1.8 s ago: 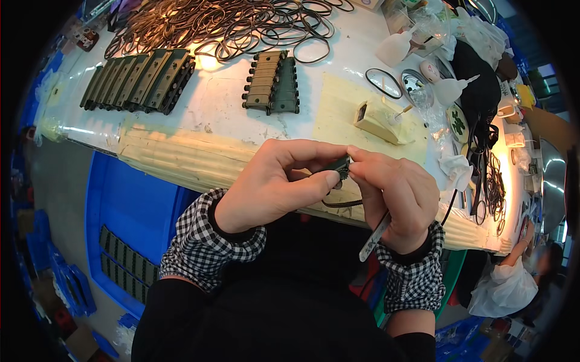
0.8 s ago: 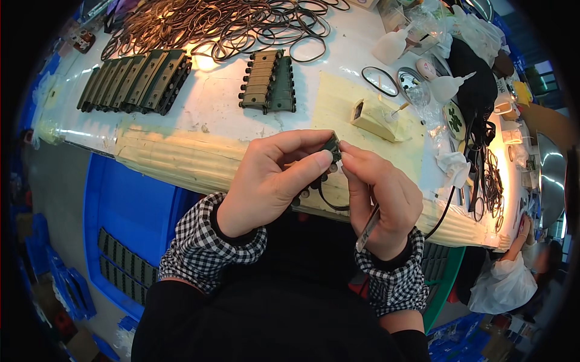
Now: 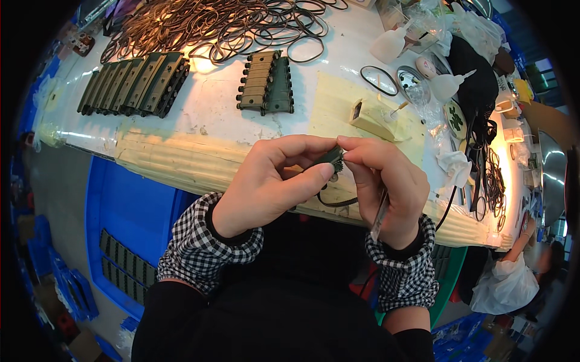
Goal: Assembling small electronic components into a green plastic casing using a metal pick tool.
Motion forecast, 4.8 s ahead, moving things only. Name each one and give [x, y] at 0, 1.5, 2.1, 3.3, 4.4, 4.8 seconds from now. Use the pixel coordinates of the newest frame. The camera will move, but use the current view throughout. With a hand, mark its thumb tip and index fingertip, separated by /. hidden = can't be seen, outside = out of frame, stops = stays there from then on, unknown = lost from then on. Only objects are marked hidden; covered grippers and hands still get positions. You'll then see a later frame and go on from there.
green model tank chassis: [326, 165] [328, 183] [333, 184] [330, 194] [326, 181] [325, 163]
black rubber track loop: [333, 197] [345, 198] [346, 195] [347, 200] [341, 179] [344, 165]
metal tweezers: [382, 210] [385, 215] [378, 219] [384, 210] [383, 216] [364, 248]
left hand: [323, 169]/[334, 147] [330, 161]/[341, 124] [333, 164]/[342, 140] [345, 175]/[350, 154] [332, 153]/[341, 139] [326, 128]/[332, 122]
right hand: [348, 164]/[352, 154] [355, 167]/[354, 151] [355, 172]/[357, 155] [358, 163]/[363, 154] [349, 186]/[352, 170] [340, 208]/[345, 192]

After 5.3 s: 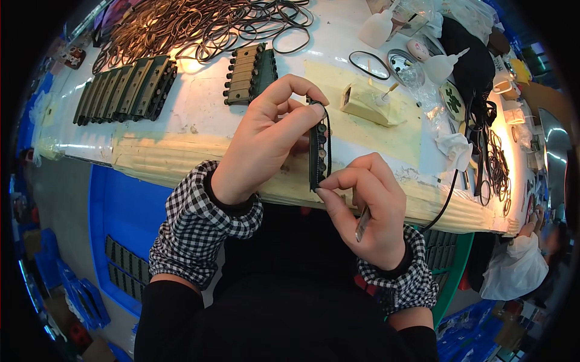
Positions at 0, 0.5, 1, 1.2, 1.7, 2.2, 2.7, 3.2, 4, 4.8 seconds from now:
green model tank chassis: [318, 147] [319, 144] [317, 147] [320, 150] [321, 154] [328, 185] [330, 185] [330, 188] stops
black rubber track loop: [326, 147] [326, 146] [324, 148] [326, 151] [328, 155] [329, 191] stops
metal tweezers: [364, 220] [325, 247] [372, 232] [354, 203] [349, 208] [389, 191] [385, 193] [383, 201] [378, 215] [380, 209]
left hand: [315, 109]/[322, 102] [319, 107]/[323, 98] [315, 107]/[322, 101] [317, 111]/[326, 105] [318, 118]/[331, 103] [325, 178]/[325, 172] [322, 192]/[331, 169] [324, 196]/[331, 179] [320, 195]/[321, 181] [324, 194]/[327, 174]
right hand: [326, 195]/[333, 185] [324, 204]/[324, 189] [337, 200]/[346, 191] [320, 198]/[332, 187] [316, 205]/[331, 187] [356, 182]/[344, 159] [353, 186]/[349, 175] [350, 194]/[348, 178] [340, 196]/[341, 184] [342, 192]/[344, 183]

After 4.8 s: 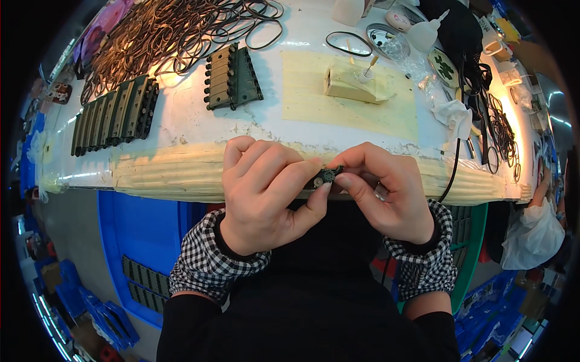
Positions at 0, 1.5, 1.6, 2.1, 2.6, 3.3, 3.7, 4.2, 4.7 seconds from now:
green model tank chassis: [321, 178] [310, 159] stops
black rubber track loop: [322, 182] [313, 163] stops
metal tweezers: [380, 192] [411, 199] [398, 202] [368, 211] [369, 216] [382, 189] [385, 187] [391, 170] [401, 185]
left hand: [318, 183]/[317, 163] [307, 168]/[299, 153] [307, 169]/[300, 154] [311, 163]/[297, 154] [316, 164]/[300, 154] [306, 168]/[298, 152] [309, 166]/[299, 156] [320, 171]/[301, 153] [306, 168]/[300, 158]
right hand: [336, 179]/[338, 169] [446, 213]/[383, 165] [383, 215]/[374, 173] [339, 198]/[348, 174] [337, 198]/[340, 175] [345, 191]/[345, 164] [343, 188]/[342, 165] stops

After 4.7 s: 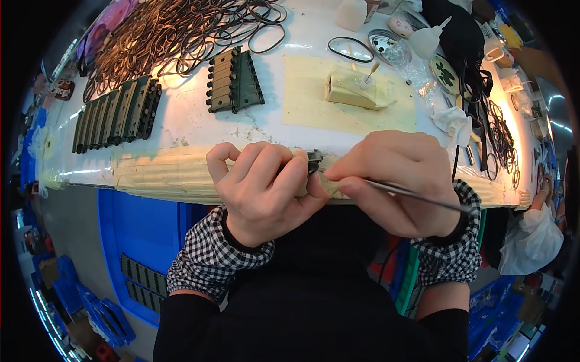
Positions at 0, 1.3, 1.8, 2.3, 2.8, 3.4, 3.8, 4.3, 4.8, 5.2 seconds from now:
green model tank chassis: [312, 162] [318, 154] [319, 153] [313, 147] [322, 116] [326, 121] stops
black rubber track loop: [313, 167] [319, 159] [319, 157] [315, 151] [323, 121] [327, 125] stops
metal tweezers: [399, 191] [391, 170] [395, 182] [441, 146] [409, 94] [410, 99] [407, 100] [420, 98] [437, 109] [406, 103]
needle pick with cream handle: [372, 71] [372, 71] [372, 71] [372, 71] [377, 71] [359, 102] [355, 102] [364, 94] [375, 85] [352, 102]
left hand: [306, 172]/[301, 162] [306, 167]/[303, 156] [307, 163]/[304, 156] [306, 158]/[302, 147] [313, 133]/[313, 110] [314, 138]/[316, 113] stops
right hand: [342, 191]/[341, 169] [350, 182]/[345, 154] [338, 189]/[338, 165] [415, 140]/[382, 121] [379, 74]/[386, 61] [375, 80]/[367, 85] [371, 79]/[364, 87] [382, 73]/[378, 77] [393, 75]/[396, 74] [367, 84]/[365, 87]

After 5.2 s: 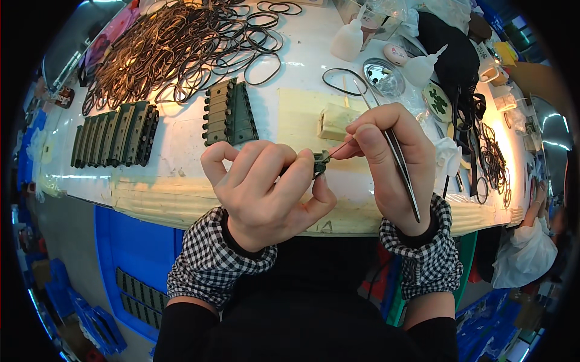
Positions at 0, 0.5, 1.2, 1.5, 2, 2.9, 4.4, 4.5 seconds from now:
green model tank chassis: [317, 162] [318, 163] [308, 155] [308, 155] [308, 154] [307, 156] [331, 201] [330, 203]
black rubber track loop: [318, 167] [319, 167] [310, 161] [310, 161] [310, 159] [308, 162] [345, 216] [344, 218]
metal tweezers: [392, 149] [416, 147] [384, 210] [366, 221] [361, 223] [352, 226] [397, 207] [395, 209]
needle pick with cream handle: [340, 148] [372, 115] [356, 117] stops
right hand: [356, 131]/[354, 132] [387, 105]/[393, 108] [342, 197]/[352, 173] [328, 193]/[339, 172] [328, 193]/[335, 173] [321, 194]/[329, 178] [357, 189]/[364, 180] [355, 191]/[364, 182]

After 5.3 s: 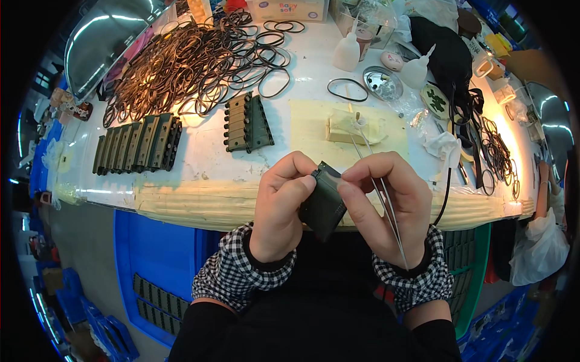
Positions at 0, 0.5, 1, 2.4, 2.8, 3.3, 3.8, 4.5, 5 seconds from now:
green model tank chassis: [323, 201] [327, 195] [327, 197] [319, 178] [321, 181] [319, 188] [321, 161] [300, 159] [293, 155]
black rubber track loop: [334, 220] [339, 208] [340, 209] [332, 185] [341, 186] [338, 191] [322, 169] [302, 167] [313, 156]
metal tweezers: [382, 199] [383, 138] [385, 157] [383, 181] [373, 188] [371, 195] [402, 167] [389, 174] [367, 188]
needle pick with cream handle: [357, 119] [358, 116] [338, 154] [367, 117] stops
left hand: [305, 179]/[315, 179] [304, 168]/[315, 174] [306, 169]/[314, 175] [298, 177]/[300, 168] [297, 180]/[307, 169] [297, 183]/[302, 176] [307, 182]/[304, 161] [280, 171]/[277, 157] [297, 167]/[296, 156]
right hand: [345, 187]/[351, 176] [366, 119]/[366, 109] [352, 141]/[347, 139] [345, 179]/[347, 144] [333, 188]/[334, 152] [331, 194]/[332, 161] [362, 162]/[362, 134] [357, 161]/[359, 136] [327, 177]/[338, 154]

